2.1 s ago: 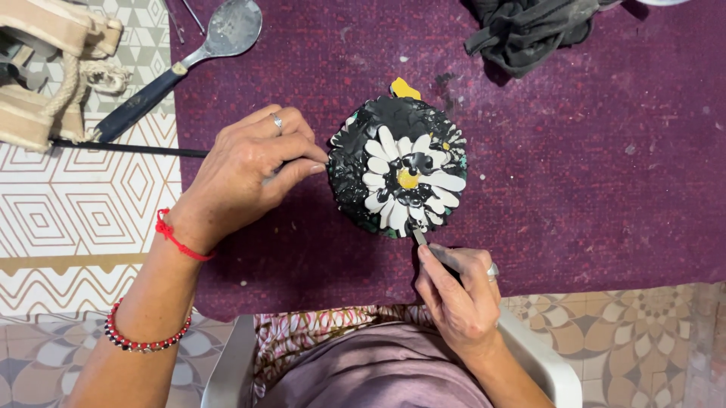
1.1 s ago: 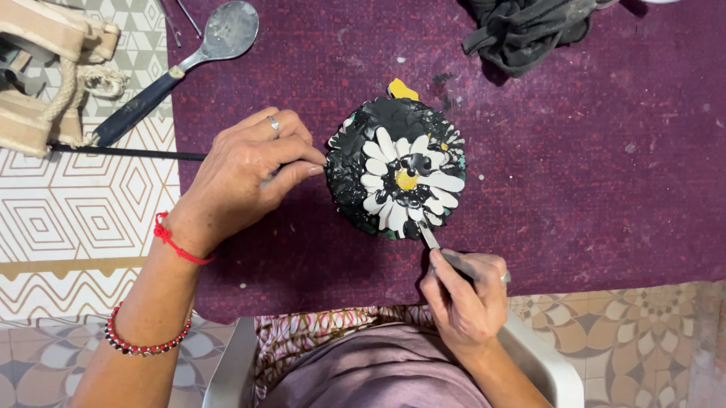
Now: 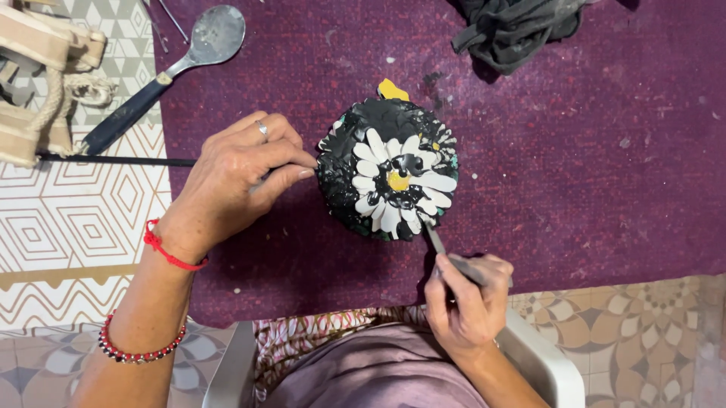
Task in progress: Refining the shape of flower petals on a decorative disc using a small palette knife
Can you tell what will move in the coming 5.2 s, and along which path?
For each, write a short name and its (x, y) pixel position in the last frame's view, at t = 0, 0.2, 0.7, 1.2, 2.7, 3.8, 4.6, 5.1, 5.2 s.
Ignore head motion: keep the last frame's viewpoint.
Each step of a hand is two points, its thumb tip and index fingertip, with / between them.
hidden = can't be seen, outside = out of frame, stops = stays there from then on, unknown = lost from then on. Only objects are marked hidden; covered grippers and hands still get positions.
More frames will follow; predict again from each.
black daisy mosaic disc on a rod: (387, 169) (386, 167) (386, 167) (385, 168) (386, 167) (385, 144) outside outside outside
small metal palette knife: (449, 256) (440, 255) (435, 252) (422, 252) (423, 258) (565, 201) outside outside outside
left hand: (313, 167)/(311, 169) (314, 165)/(311, 167) (312, 166)/(311, 166) (312, 166)/(311, 166) (312, 165)/(311, 166) (291, 152)/(287, 152) outside outside outside
right hand: (438, 266)/(441, 260) (429, 265)/(430, 257) (430, 265)/(431, 258) (414, 262)/(413, 256) (415, 264)/(414, 260) (565, 212)/(573, 205) outside outside outside

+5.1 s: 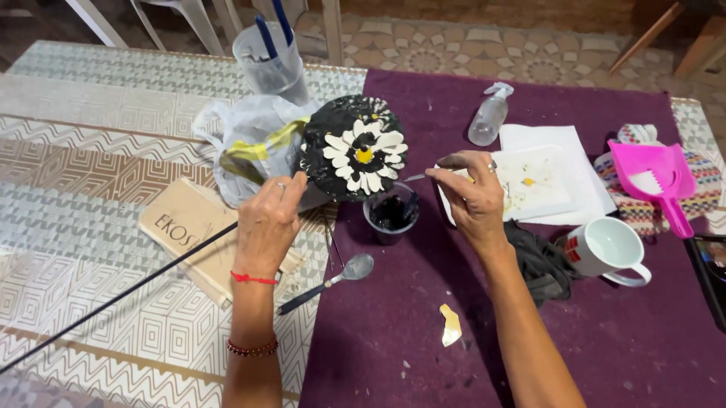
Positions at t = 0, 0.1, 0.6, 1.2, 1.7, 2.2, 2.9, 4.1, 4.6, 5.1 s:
black daisy mosaic disc on a rod: (353, 147) (357, 144) (364, 151) (367, 152) (370, 156) (367, 154) (359, 153) (372, 155) stops
small metal palette knife: (432, 173) (430, 166) (431, 173) (432, 173) (431, 180) (430, 184) (436, 190) (487, 174) (417, 237) (413, 228)
left hand: (300, 187)/(302, 175) (301, 184)/(306, 170) (308, 183)/(315, 178) (309, 184)/(316, 181) (311, 187)/(321, 182) (308, 185)/(317, 179) (303, 187)/(309, 180) (308, 189)/(315, 180) (315, 189)/(317, 182) (317, 190)/(319, 185)
right hand: (435, 173)/(427, 171) (433, 165)/(427, 160) (441, 170)/(432, 166) (436, 172)/(429, 170) (434, 178)/(429, 176) (438, 182)/(434, 181) (442, 189)/(439, 186) (503, 171)/(494, 163) (414, 255)/(416, 239) (409, 243)/(410, 230)

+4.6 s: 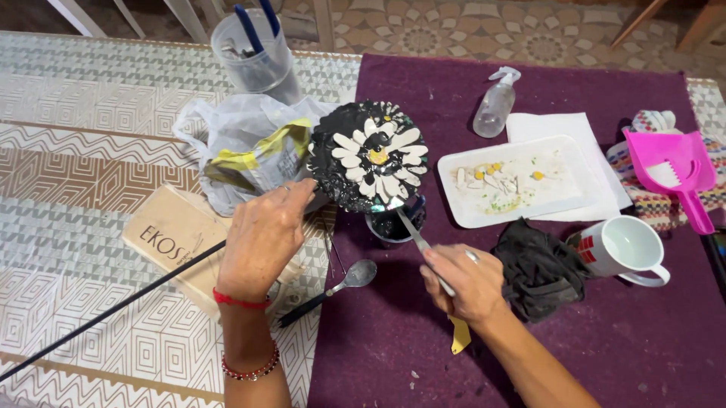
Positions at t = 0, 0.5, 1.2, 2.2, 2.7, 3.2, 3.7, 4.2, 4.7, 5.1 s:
black daisy mosaic disc on a rod: (368, 156) (369, 158) (367, 157) (363, 157) (357, 165) (357, 176) (356, 180) (357, 183) (349, 184) (349, 186)
small metal palette knife: (424, 248) (420, 240) (410, 239) (433, 245) (464, 192) (460, 204) (432, 233) (428, 232) (444, 225) (449, 213)
left hand: (311, 199)/(313, 189) (314, 199)/(315, 193) (312, 199)/(314, 193) (306, 200)/(310, 193) (301, 203)/(307, 196) (293, 211)/(305, 205) (291, 212)/(306, 205) (293, 214)/(309, 209) (284, 215)/(301, 208) (282, 216)/(300, 209)
right hand: (421, 267)/(424, 251) (417, 257)/(417, 242) (408, 257)/(406, 241) (435, 263)/(435, 252) (480, 190)/(477, 188) (475, 201)/(470, 198) (432, 240)/(435, 233) (428, 241)/(431, 232) (449, 232)/(451, 227) (463, 215)/(455, 213)

